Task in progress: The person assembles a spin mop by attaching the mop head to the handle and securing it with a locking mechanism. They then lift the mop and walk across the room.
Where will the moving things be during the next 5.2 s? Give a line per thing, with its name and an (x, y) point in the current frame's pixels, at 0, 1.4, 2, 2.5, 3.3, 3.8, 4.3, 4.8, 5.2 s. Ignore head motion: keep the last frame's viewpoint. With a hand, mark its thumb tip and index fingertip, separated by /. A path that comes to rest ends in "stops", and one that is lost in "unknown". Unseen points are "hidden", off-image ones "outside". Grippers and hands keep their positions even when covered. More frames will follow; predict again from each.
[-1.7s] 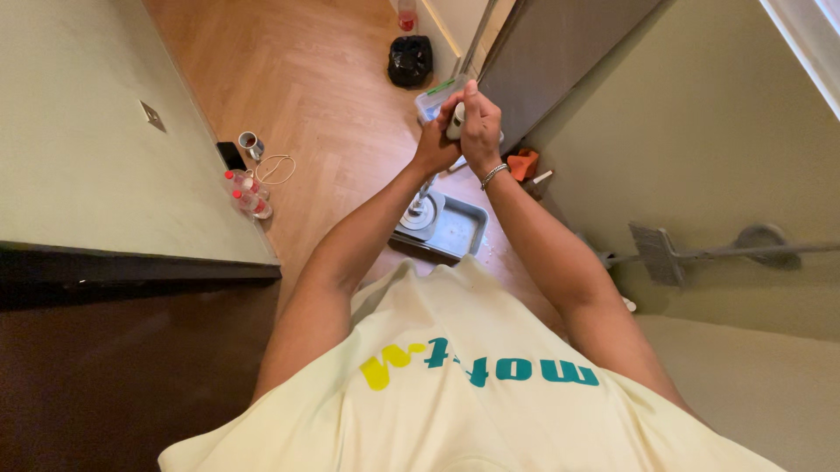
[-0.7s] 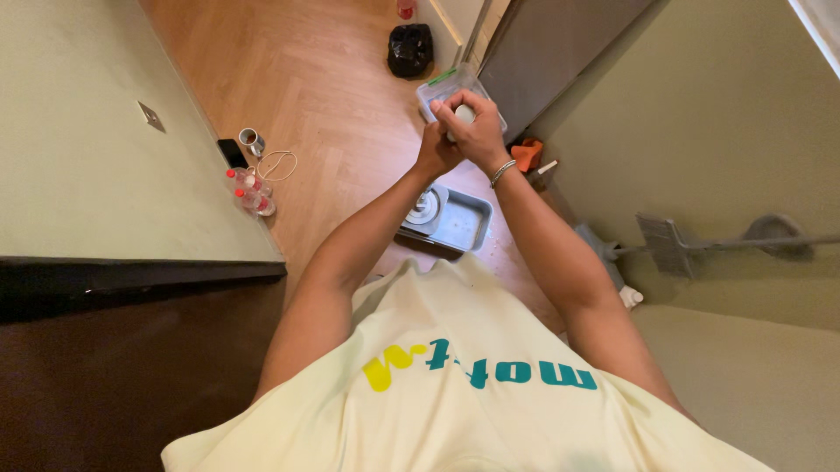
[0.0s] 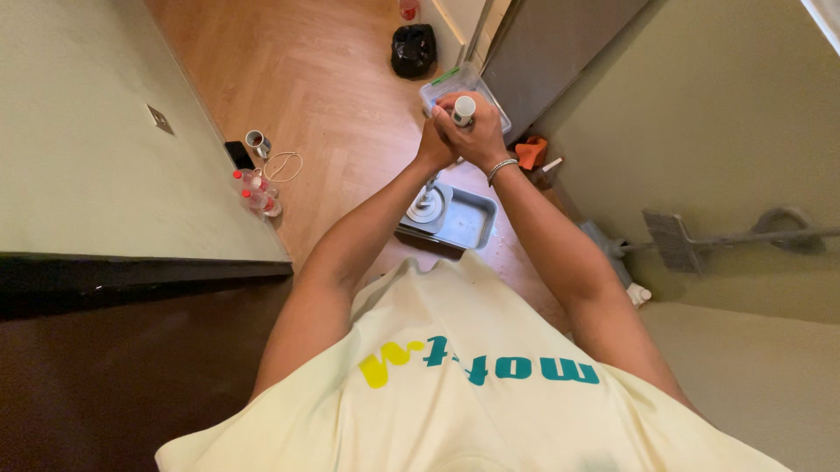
spin mop with white and steel handle: (449, 138) (452, 142) (455, 157) (459, 160) (454, 171) (454, 180) (451, 178) (459, 182) (465, 174)
left hand: (477, 126)/(473, 115) (486, 129)/(480, 106) (482, 143)/(479, 131) (483, 158)/(477, 139) (465, 172)/(463, 158) (451, 175)/(454, 184) (457, 189)/(452, 187) (457, 191)/(454, 192) (466, 183)/(460, 182)
right hand: (436, 111)/(444, 106) (435, 118)/(447, 116) (441, 131)/(449, 122) (480, 99)/(461, 126) (454, 153)/(460, 149) (437, 161)/(454, 171) (425, 172)/(443, 173) (443, 176)/(461, 174) (459, 171)/(459, 162)

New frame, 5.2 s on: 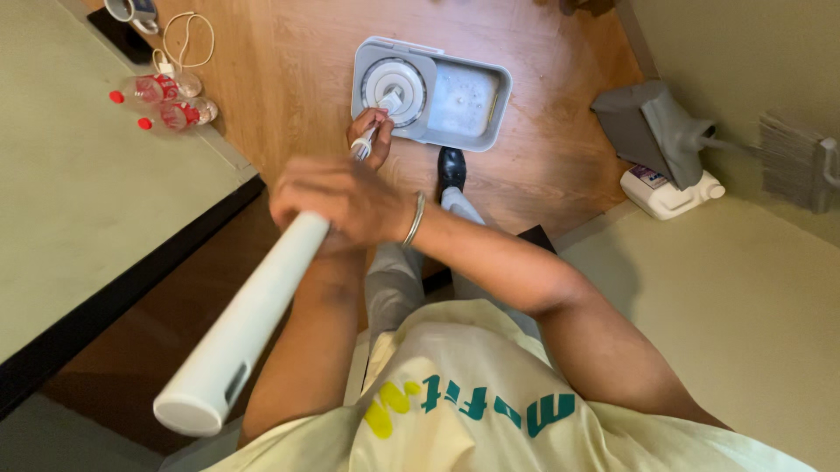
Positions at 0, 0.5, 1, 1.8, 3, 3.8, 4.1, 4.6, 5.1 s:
spin mop with white and steel handle: (360, 148) (335, 171) (324, 170) (116, 435) outside outside outside outside outside
left hand: (392, 113)/(383, 109) (369, 126)/(372, 134) (361, 122)/(362, 135) (184, 351)/(182, 353) outside outside outside outside outside
right hand: (290, 248)/(300, 208) (383, 149)/(383, 93) (380, 150)/(378, 91) outside outside outside outside outside outside

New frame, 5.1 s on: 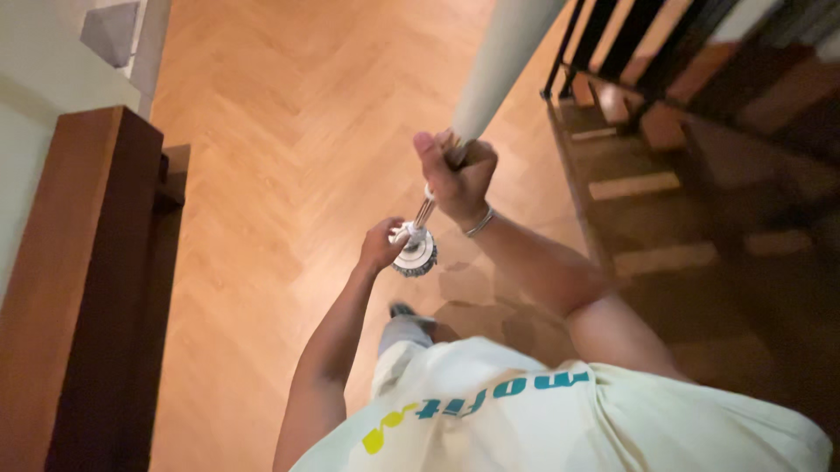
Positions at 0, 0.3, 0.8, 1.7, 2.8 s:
spin mop with white and steel handle: (430, 199) (373, 105) outside outside outside
left hand: (415, 233)/(407, 214) (385, 135)/(383, 121) (384, 11)/(380, 10) outside outside
right hand: (422, 136)/(442, 174) (344, 18)/(367, 52) outside outside outside

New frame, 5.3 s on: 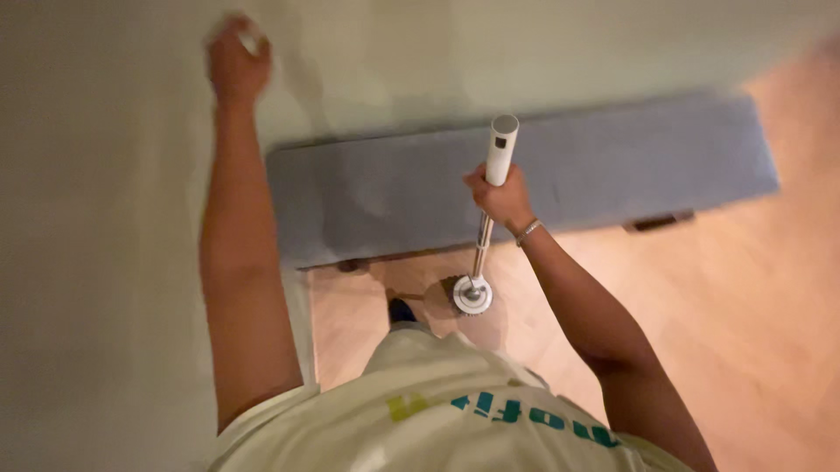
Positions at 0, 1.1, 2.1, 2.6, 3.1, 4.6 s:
spin mop with white and steel handle: (486, 229) outside outside outside outside outside
left hand: (334, 23)/(316, 5) outside outside outside outside outside
right hand: (467, 177)/(477, 191) outside outside outside outside outside

